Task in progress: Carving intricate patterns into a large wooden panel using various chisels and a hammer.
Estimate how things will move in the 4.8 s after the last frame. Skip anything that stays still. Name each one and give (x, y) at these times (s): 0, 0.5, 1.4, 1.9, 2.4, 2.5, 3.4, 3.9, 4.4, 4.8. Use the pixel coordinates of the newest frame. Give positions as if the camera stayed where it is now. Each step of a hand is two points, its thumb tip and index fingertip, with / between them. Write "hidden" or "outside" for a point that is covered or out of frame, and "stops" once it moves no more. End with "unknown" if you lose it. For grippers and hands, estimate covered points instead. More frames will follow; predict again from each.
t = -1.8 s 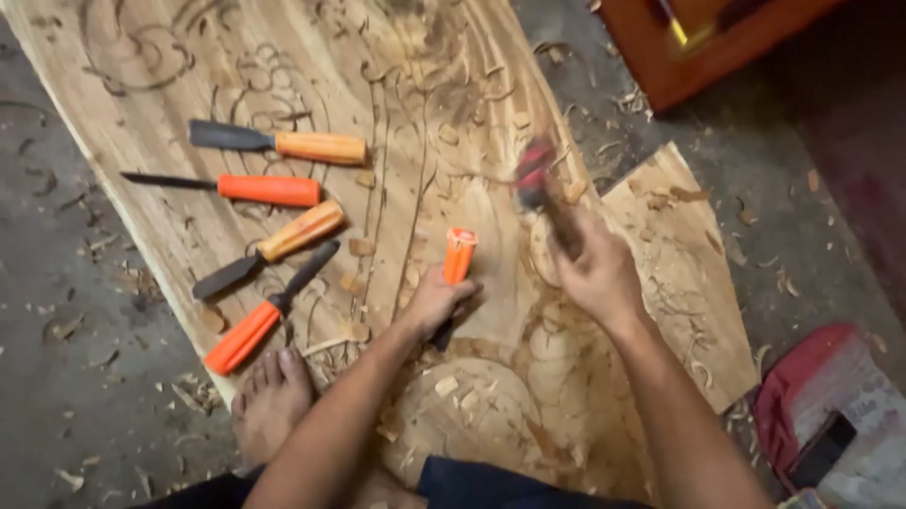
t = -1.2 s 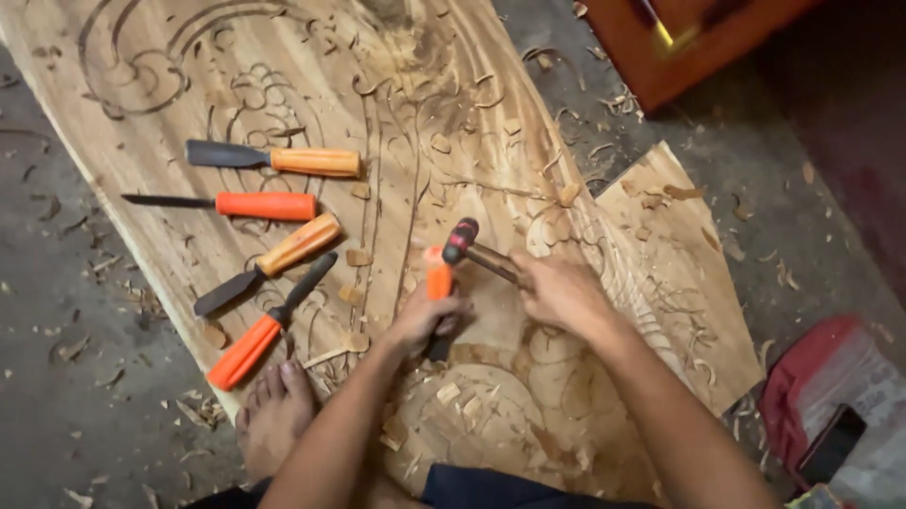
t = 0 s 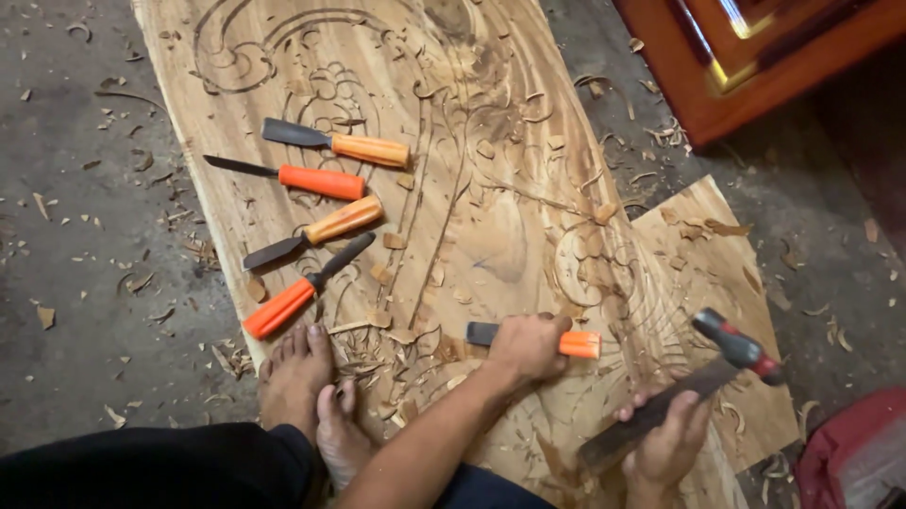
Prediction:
ball-peen hammer: (694, 385) (657, 369) (734, 389) (645, 372) (626, 369) (641, 395) (699, 448) (620, 434) (658, 452) (671, 457)
wide flat chisel with orange plastic handle: (538, 339) (536, 326) (529, 332) (527, 331) (516, 340) (517, 357) (537, 371) (531, 368) stops
left hand: (560, 353)/(561, 335) (558, 336)/(554, 315) (547, 333)/(543, 326) (548, 333)/(541, 325) (534, 347)/(533, 331) (543, 360)/(543, 339) (552, 382)/(553, 368) (546, 377)/(547, 363) (539, 377)/(543, 356) (537, 372)/(548, 355)
right hand: (693, 395)/(674, 385) (647, 380)/(629, 380) (705, 385)/(680, 384) (651, 383)/(631, 390) (617, 395)/(607, 401) (623, 412)/(607, 411) (682, 455)/(658, 442) (616, 453)/(601, 454) (620, 464)/(606, 463) (655, 474)/(634, 461)

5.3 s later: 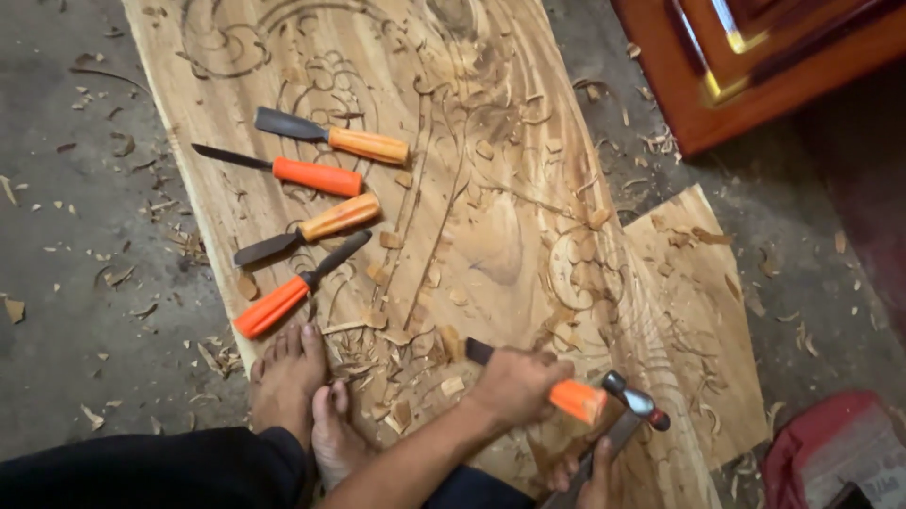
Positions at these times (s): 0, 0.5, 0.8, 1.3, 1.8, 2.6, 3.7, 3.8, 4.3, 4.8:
ball-peen hammer: (617, 431) (596, 418) (588, 421) (697, 372) (617, 276) (618, 267) (590, 279) (607, 228) (511, 90) (487, 134)
wide flat chisel with orange plastic handle: (542, 382) (529, 274) (518, 265) (521, 267) (516, 260) (510, 264) (421, 232) stops
left hand: (548, 380)/(555, 370) (566, 283)/(556, 267) (555, 270)/(546, 247) (556, 277)/(548, 259) (540, 265)/(537, 243) (528, 269)/(526, 249) (450, 216)/(438, 226) (451, 216)/(438, 226) (448, 227)/(437, 230) (444, 226)/(436, 229)
right hand: (606, 444)/(588, 441) (591, 433)/(572, 428) (581, 435)/(564, 427) (684, 373)/(671, 360) (595, 287)/(604, 275) (599, 282)/(607, 265) (561, 291)/(572, 285) (569, 235)/(585, 229) (472, 127)/(487, 96) (471, 167)/(491, 123)

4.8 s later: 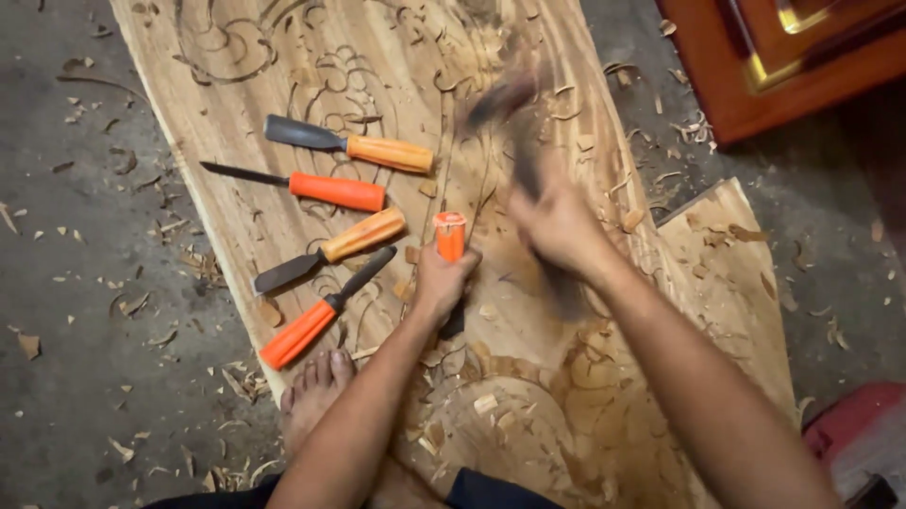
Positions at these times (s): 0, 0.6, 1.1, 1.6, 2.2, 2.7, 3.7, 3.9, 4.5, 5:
ball-peen hammer: (527, 163) (488, 186) (445, 236) (595, 408) (699, 459) (661, 448) (628, 423) (609, 426) (585, 375) (585, 375)
wide flat chisel with orange plastic handle: (450, 262) (440, 270) (425, 289) (457, 291) (582, 384) (573, 370) (480, 284) (451, 315) (377, 306) (386, 274)
left hand: (475, 255)/(467, 258) (469, 265)/(460, 272) (451, 277)/(439, 282) (501, 288)/(486, 279) (595, 415)/(603, 401) (580, 391)/(595, 385) (487, 315)/(481, 287) (443, 357)/(441, 318) (382, 331)/(386, 304) (396, 296)/(401, 272)
right hand: (510, 200)/(529, 148) (499, 241)/(495, 225) (480, 274)/(483, 260) (564, 430)/(572, 421) (669, 456)/(677, 452) (641, 451)/(652, 447) (608, 429)/(614, 425) (597, 431)/(614, 417) (469, 386)/(478, 380) (417, 364)/(434, 333)

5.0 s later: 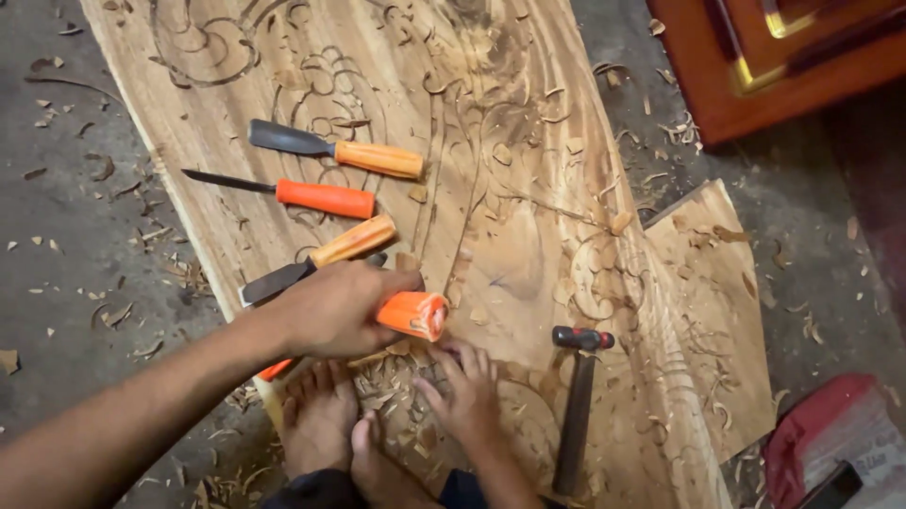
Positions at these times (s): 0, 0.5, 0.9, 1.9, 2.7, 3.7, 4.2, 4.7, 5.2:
ball-peen hammer: (579, 389) (573, 371) (576, 397) (604, 445) (583, 462) (631, 467) (596, 462) (575, 422) (575, 422)
wide flat chisel with orange plastic handle: (389, 310) (418, 271) (533, 362) (525, 377) (528, 358) (518, 389) (503, 324) (447, 302) (415, 285)
left hand: (400, 333)/(405, 307) (445, 281)/(442, 258) (541, 390)/(558, 367) (526, 401)/(543, 392) (544, 388)/(551, 378) (516, 411)/(521, 405) (504, 358)/(491, 346) (478, 341)/(459, 328) (440, 316)/(434, 304)
right hand: (417, 384)/(433, 352) (541, 375)/(571, 348) (556, 420)/(570, 406) (587, 460)/(598, 464) (546, 478)/(559, 469) (577, 472)/(591, 476) (556, 480)/(564, 477) (494, 407)/(505, 383) (493, 367)/(486, 363)

